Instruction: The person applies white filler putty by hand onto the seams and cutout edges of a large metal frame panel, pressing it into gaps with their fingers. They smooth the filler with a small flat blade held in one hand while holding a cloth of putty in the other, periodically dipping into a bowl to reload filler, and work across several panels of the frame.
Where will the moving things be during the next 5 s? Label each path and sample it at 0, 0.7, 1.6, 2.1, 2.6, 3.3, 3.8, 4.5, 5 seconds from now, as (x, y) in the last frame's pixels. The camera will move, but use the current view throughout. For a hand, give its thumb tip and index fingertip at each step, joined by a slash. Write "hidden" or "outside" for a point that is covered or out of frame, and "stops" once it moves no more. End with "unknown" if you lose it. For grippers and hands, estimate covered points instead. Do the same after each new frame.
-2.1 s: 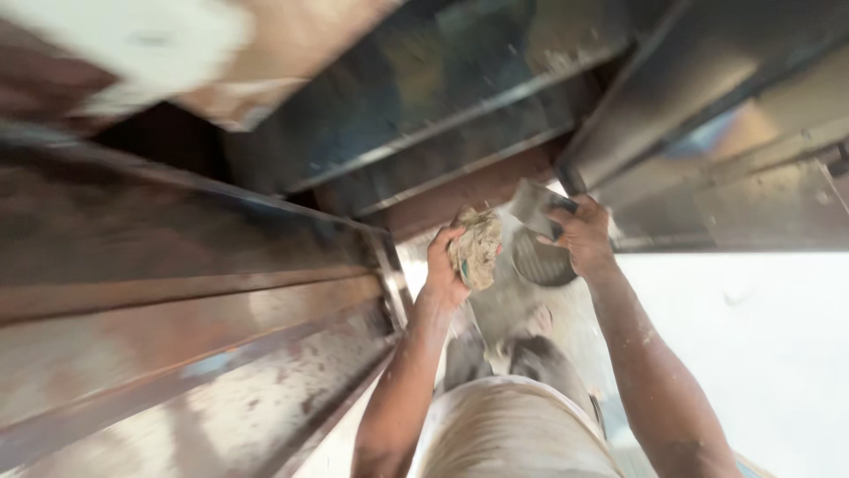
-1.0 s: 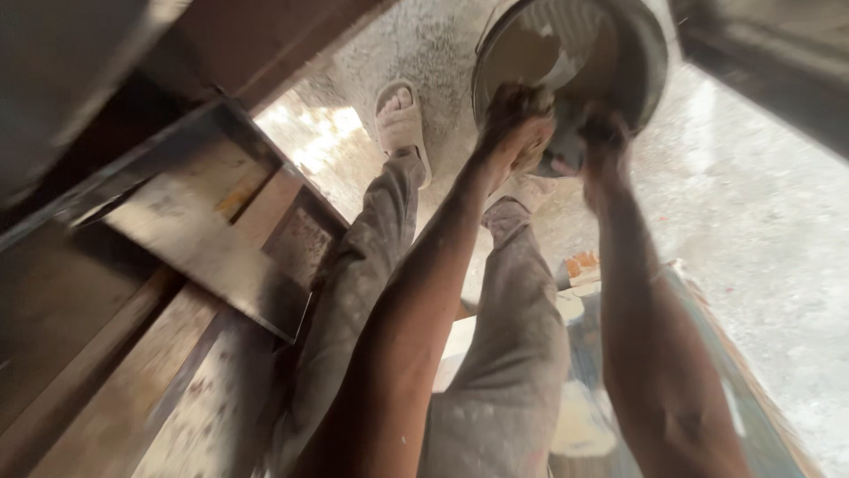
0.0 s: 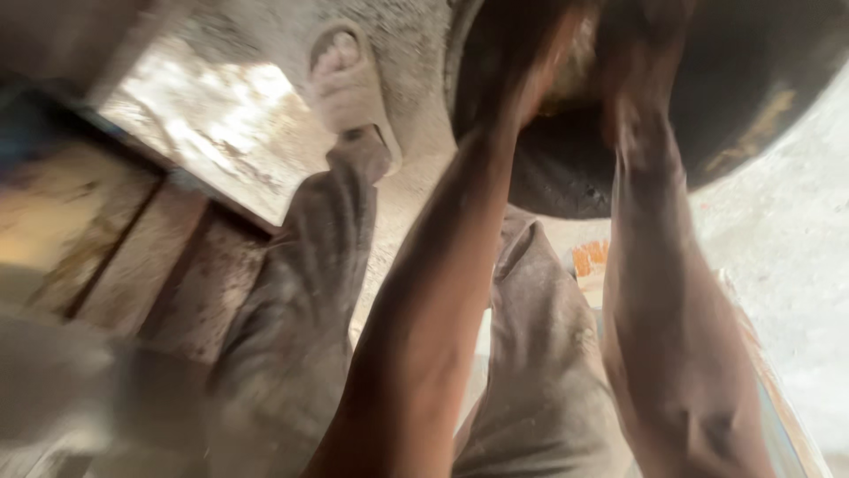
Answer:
crumpled beige cloth: (573, 64) (609, 160) hidden hidden hidden hidden hidden hidden hidden
left hand: outside (617, 141)/(627, 121) unknown
right hand: (635, 1)/outside (723, 332)/(793, 195) unknown

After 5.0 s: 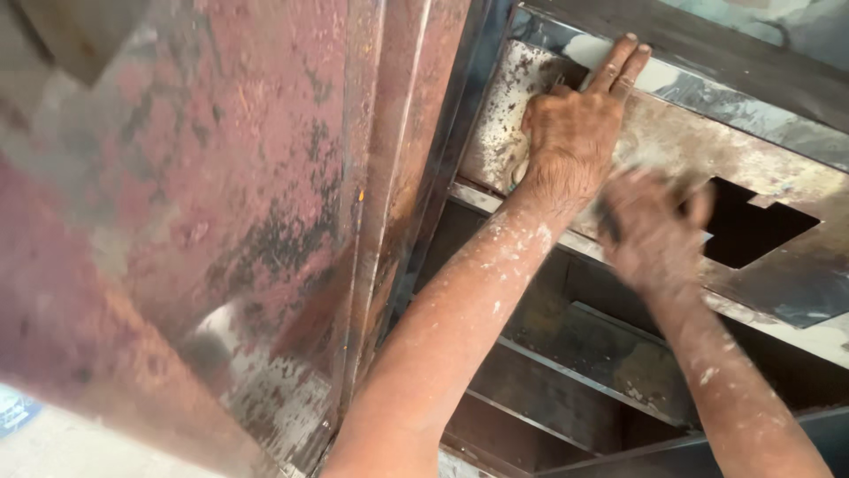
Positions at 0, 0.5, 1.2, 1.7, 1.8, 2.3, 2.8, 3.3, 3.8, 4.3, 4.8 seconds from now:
crumpled beige cloth: (520, 170) (530, 182) (579, 162) (613, 147) (607, 170) (578, 277) (580, 276) (577, 275) (562, 280) (529, 291) (512, 277)
dark sandpaper piece: (613, 219) hidden hidden (653, 137) (664, 166) (667, 114) (671, 113) (665, 156) (649, 165) (643, 186) (624, 196)
left hand: (575, 131)/(634, 45) (589, 141)/(638, 49) (560, 195)/(581, 136) (562, 170)/(578, 121) (558, 184)/(571, 131) (564, 287)/(579, 213) (571, 296)/(576, 208) (573, 295)/(577, 207) (549, 291)/(567, 208) (515, 304)/(538, 228) (528, 260)/(518, 223)
right hand: (595, 223)/(609, 176) (572, 234)/(623, 218) (615, 231)/(618, 206) (663, 199)/(633, 160) (682, 185)/(638, 135) (699, 208)/(613, 149) (680, 174)/(634, 120) (644, 195)/(621, 142) (626, 208)/(618, 146) (590, 231)/(600, 180) (587, 234)/(588, 183)

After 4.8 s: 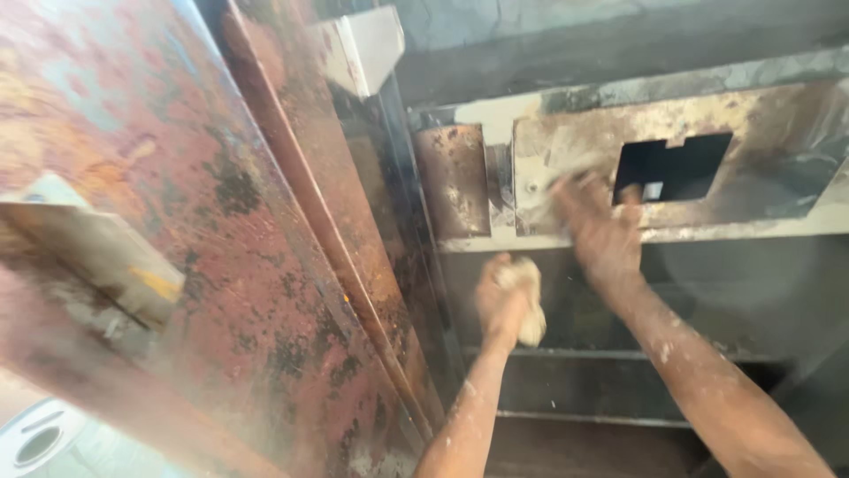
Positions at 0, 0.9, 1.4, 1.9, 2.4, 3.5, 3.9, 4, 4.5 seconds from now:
crumpled beige cloth: (525, 299) hidden hidden (600, 142) (543, 140) (534, 143) stops
dark sandpaper piece: (578, 193) (517, 229) (455, 246) (496, 216) (486, 172) (491, 219) (512, 221) (503, 211) (491, 205)
left hand: (529, 279)/(509, 253) (518, 249)/(493, 225) (473, 252)/(429, 225) (514, 222)/(509, 185) (504, 210)/(507, 179) (523, 229)/(506, 193) (557, 224)/(516, 201) (556, 221)/(514, 200) (525, 227)/(512, 193)
right hand: (568, 234)/(544, 197) (553, 249)/(539, 237) (498, 214)/(478, 197) (588, 155)/(603, 137) (538, 155)/(546, 146) (531, 155)/(536, 143) stops

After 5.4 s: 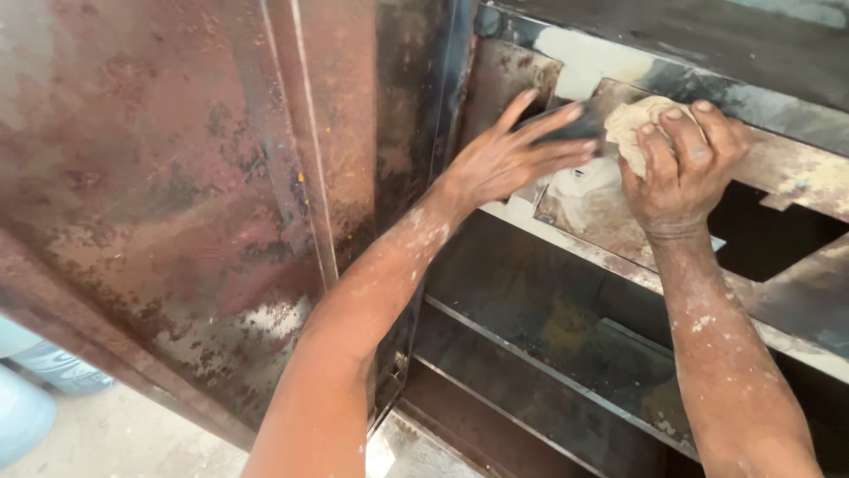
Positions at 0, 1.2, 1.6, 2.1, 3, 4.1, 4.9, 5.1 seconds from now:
crumpled beige cloth: (639, 127) (643, 126) (643, 126) (643, 125) (688, 148) (739, 171) (727, 193) (716, 195)
dark sandpaper piece: (564, 130) (536, 171) (556, 215) (567, 197) (617, 125) (571, 109) (627, 198) (645, 175)
left hand: (542, 161)/(598, 153) (566, 212)/(575, 162) (590, 228)/(579, 180) (614, 227)/(586, 185) (706, 183)/(634, 128) (653, 105)/(577, 116) (650, 229)/(651, 174) (618, 237)/(643, 196)
right hand: (627, 146)/(648, 131) (643, 150)/(653, 127) (627, 146)/(651, 133) (640, 143)/(654, 125) (678, 156)/(717, 124) (724, 178)/(774, 154) (704, 197)/(767, 173) (693, 198)/(749, 182)

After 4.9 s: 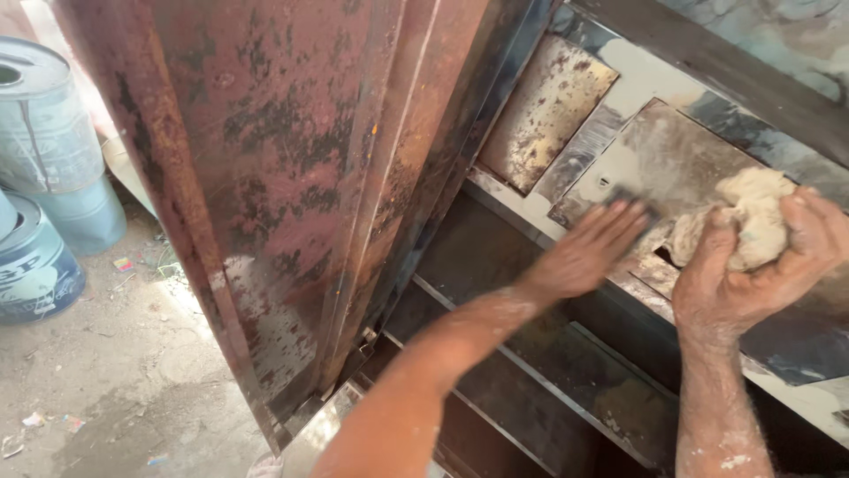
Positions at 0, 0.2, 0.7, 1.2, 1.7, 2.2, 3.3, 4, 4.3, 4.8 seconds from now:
crumpled beige cloth: (743, 219) (732, 220) (714, 279) (719, 273) (642, 286) (605, 287) (604, 324) (539, 354) (513, 367) (590, 227)
dark sandpaper piece: (630, 212) (649, 194) (568, 236) (568, 163) (561, 255) (520, 207) (558, 235) (517, 353) (600, 366) (584, 306)
small metal door with cutout: (723, 239) (723, 239) (723, 239) (723, 239) (723, 239) (745, 253) (735, 263) (718, 268) (718, 268) (711, 263)
left hand: (645, 244)/(657, 194) (613, 248)/(645, 214) (593, 268)/(604, 217) (597, 223)/(585, 176) (579, 273)/(575, 232) (539, 254)/(521, 205) (637, 249)/(587, 187) (477, 335)/(509, 337) (509, 344)/(520, 334) (556, 246)/(606, 243)
right hand: (720, 220)/(782, 207) (710, 219)/(764, 213) (712, 264)/(756, 268) (710, 268)/(753, 264) (646, 270)/(700, 258) (607, 274)/(662, 255) (596, 316)/(650, 279) (541, 357)/(555, 341) (572, 380)/(592, 368) (597, 323)/(610, 306)

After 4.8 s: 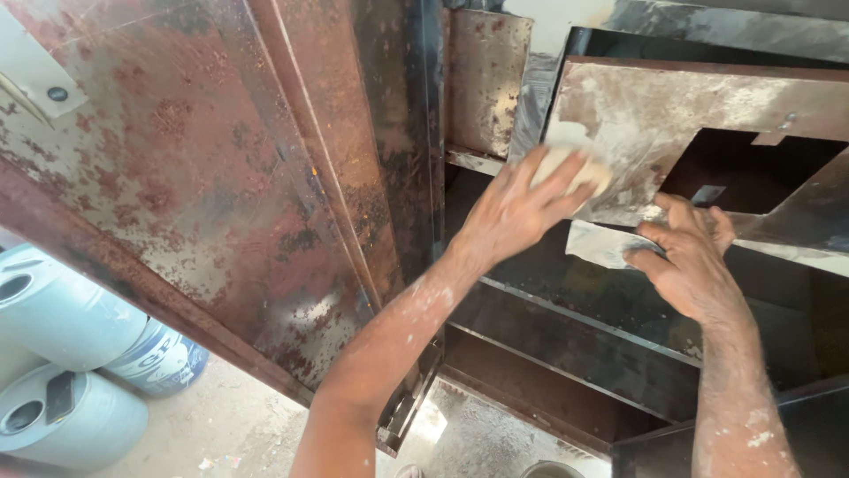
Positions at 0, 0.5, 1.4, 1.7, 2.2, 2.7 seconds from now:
crumpled beige cloth: (570, 170) (489, 165) (515, 263) stops
dark sandpaper piece: (608, 246) (684, 273) (562, 265) (572, 274) (574, 236) (653, 144)
small metal door with cutout: (730, 157) (723, 163) (737, 223) (763, 216) (746, 219) (741, 213)
left hand: (546, 199)/(588, 180) (499, 173)/(493, 141) (510, 278)/(578, 219) (514, 273)/(582, 227) (511, 291)/(563, 242) (511, 282)/(565, 229)
right hand: (625, 259)/(636, 237) (682, 289)/(704, 267) (552, 278)/(621, 244) (556, 293)/(597, 257) (545, 296)/(580, 251) (585, 221)/(648, 169)

